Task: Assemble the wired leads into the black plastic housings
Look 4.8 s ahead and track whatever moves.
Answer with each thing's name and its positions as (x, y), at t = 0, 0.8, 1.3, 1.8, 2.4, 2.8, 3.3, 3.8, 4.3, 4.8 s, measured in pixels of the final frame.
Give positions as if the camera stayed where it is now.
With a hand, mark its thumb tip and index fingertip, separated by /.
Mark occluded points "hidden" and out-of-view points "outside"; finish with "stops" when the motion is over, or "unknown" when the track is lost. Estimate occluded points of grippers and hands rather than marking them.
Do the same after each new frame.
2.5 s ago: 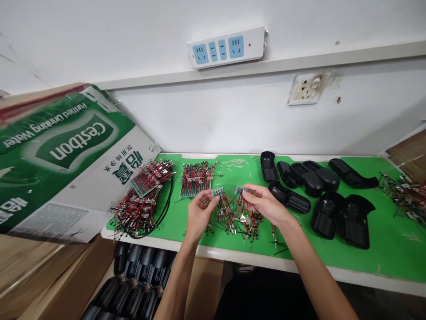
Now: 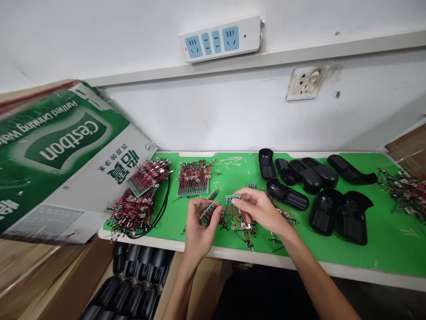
green circuit board strip with red and black leads: (209, 213) (217, 228) (218, 226) (212, 226) (207, 218) (214, 226) (211, 218) (223, 220) (225, 214) (221, 211)
left hand: (223, 208)/(209, 206) (227, 221)/(216, 222) (228, 217)/(217, 218) (224, 216)/(211, 219) (217, 208)/(205, 210) (226, 218)/(213, 219) (222, 213)/(213, 210) (235, 218)/(231, 206) (237, 214)/(229, 197) (236, 208)/(222, 195)
right hand: (232, 201)/(230, 201) (237, 194)/(236, 193) (238, 194)/(237, 195) (240, 196)/(238, 193) (235, 205)/(232, 198) (236, 200)/(236, 197) (239, 198)/(238, 197) (238, 200)/(237, 200) (240, 200)/(238, 195) (242, 203)/(240, 200)

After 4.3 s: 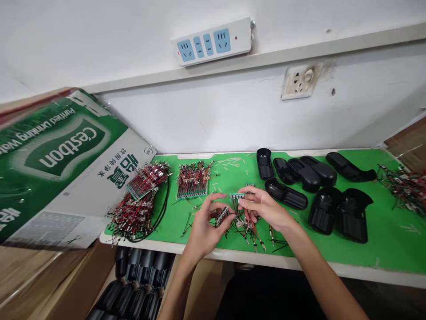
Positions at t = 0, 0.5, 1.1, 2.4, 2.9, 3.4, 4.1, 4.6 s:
green circuit board strip with red and black leads: (222, 216) (219, 213) (223, 226) (222, 214) (223, 216) (224, 215) (217, 217) (217, 211)
green circuit board strip with red and black leads: (239, 204) (240, 208) (240, 208) (239, 208) (241, 202) (244, 196) stops
left hand: (235, 216)/(227, 199) (233, 210)/(220, 197) (236, 221)/(227, 208) (230, 207)/(228, 203) (233, 209)/(231, 203) (233, 204)/(229, 201) (228, 209)/(224, 207) (228, 205)/(213, 191)
right hand: (237, 201)/(236, 197) (239, 204)/(238, 201) (240, 206)/(237, 204) (238, 202)/(238, 208) (241, 196)/(239, 202) (244, 190)/(238, 191) (247, 194)/(239, 194) (244, 198)/(235, 199)

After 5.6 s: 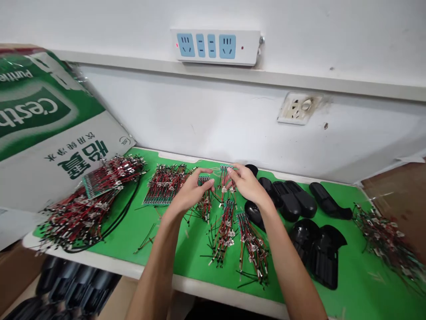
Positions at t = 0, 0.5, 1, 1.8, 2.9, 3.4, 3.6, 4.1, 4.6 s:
green circuit board strip with red and black leads: (205, 191) (207, 191) (206, 192) (199, 192) (198, 178) (206, 178) (210, 174) (212, 176) (211, 179)
green circuit board strip with red and black leads: (226, 178) (223, 178) (222, 184) (213, 196) (212, 217) stops
left hand: (216, 180)/(214, 173) (216, 180)/(210, 173) (213, 183)/(208, 175) (207, 180)/(206, 173) (207, 165)/(205, 167) (224, 172)/(218, 170) (217, 170)/(218, 166) (215, 189)/(218, 187) (213, 191)/(212, 188)
right hand: (227, 169)/(225, 173) (221, 175)/(221, 172) (228, 190)/(220, 180) (221, 185)/(222, 187) (218, 186)/(214, 186) (226, 188)/(221, 187) (227, 185)/(221, 184) (222, 184)/(218, 186) (222, 178)/(218, 182)

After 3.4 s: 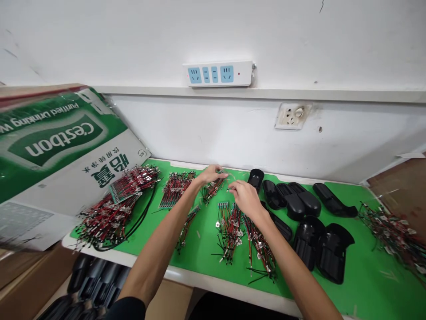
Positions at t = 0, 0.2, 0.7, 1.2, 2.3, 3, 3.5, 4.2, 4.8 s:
narrow circuit board strip with wired leads: (190, 218) (190, 218) (190, 218) (190, 218) (187, 219) (211, 226) (210, 229) (211, 229) (212, 227)
left hand: (230, 176)/(225, 175) (224, 174)/(225, 171) (223, 192)/(225, 190) (221, 193)/(220, 191) (189, 223)/(186, 215) (209, 225)/(213, 225) (208, 226)/(210, 230) (209, 227)/(206, 236) (209, 227)/(203, 238)
right hand: (233, 191)/(228, 190) (234, 188)/(228, 187) (229, 187)/(225, 189) (229, 182)/(226, 186) (287, 224)/(276, 223) (214, 221)/(211, 220) (212, 225)/(211, 229) (215, 223)/(215, 232) (215, 219)/(214, 230)

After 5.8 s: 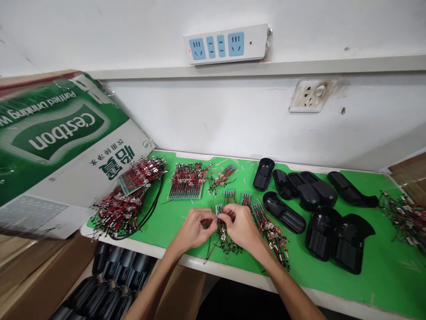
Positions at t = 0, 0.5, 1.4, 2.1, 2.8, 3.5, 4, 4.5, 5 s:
narrow circuit board strip with wired leads: (220, 217) (219, 217) (218, 216) (215, 217) (210, 215) (215, 217) stops
left hand: (217, 220)/(211, 232) (217, 220)/(209, 233) (216, 218)/(204, 229) (211, 208)/(215, 208) (207, 206)/(211, 203) (214, 212)/(217, 214) (209, 211)/(211, 211) (198, 213)/(198, 219) (214, 217)/(209, 221)
right hand: (221, 215)/(221, 220) (224, 214)/(220, 222) (218, 215)/(218, 222) (214, 219)/(213, 218) (210, 211)/(209, 200) (217, 206)/(217, 206) (218, 205)/(217, 207) (220, 208)/(220, 209) (220, 210)/(218, 208)

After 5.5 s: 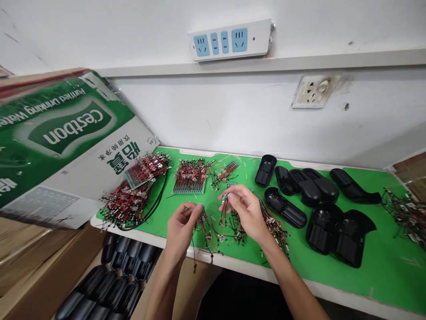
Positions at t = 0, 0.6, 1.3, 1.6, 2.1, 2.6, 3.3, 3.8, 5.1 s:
narrow circuit board strip with wired leads: (224, 205) (218, 213) (212, 214) (212, 212) (191, 209) (192, 207) (194, 211) stops
small circuit board piece with wired leads: (202, 222) (192, 211) (184, 207) (184, 207) (184, 207) hidden hidden hidden hidden
left hand: (203, 206)/(198, 213) (197, 196)/(195, 201) (210, 211)/(211, 215) (210, 212)/(209, 220) (183, 198)/(185, 200) (187, 203)/(188, 205) (189, 211)/(192, 211) (190, 212)/(192, 211) (185, 214)/(179, 219)
right hand: (228, 196)/(224, 196) (217, 204)/(216, 205) (216, 205)/(213, 206) (217, 206)/(213, 208) (217, 197)/(213, 199) (195, 199)/(194, 194) (198, 204)/(195, 203) (199, 204)/(196, 205) (199, 206)/(195, 209)

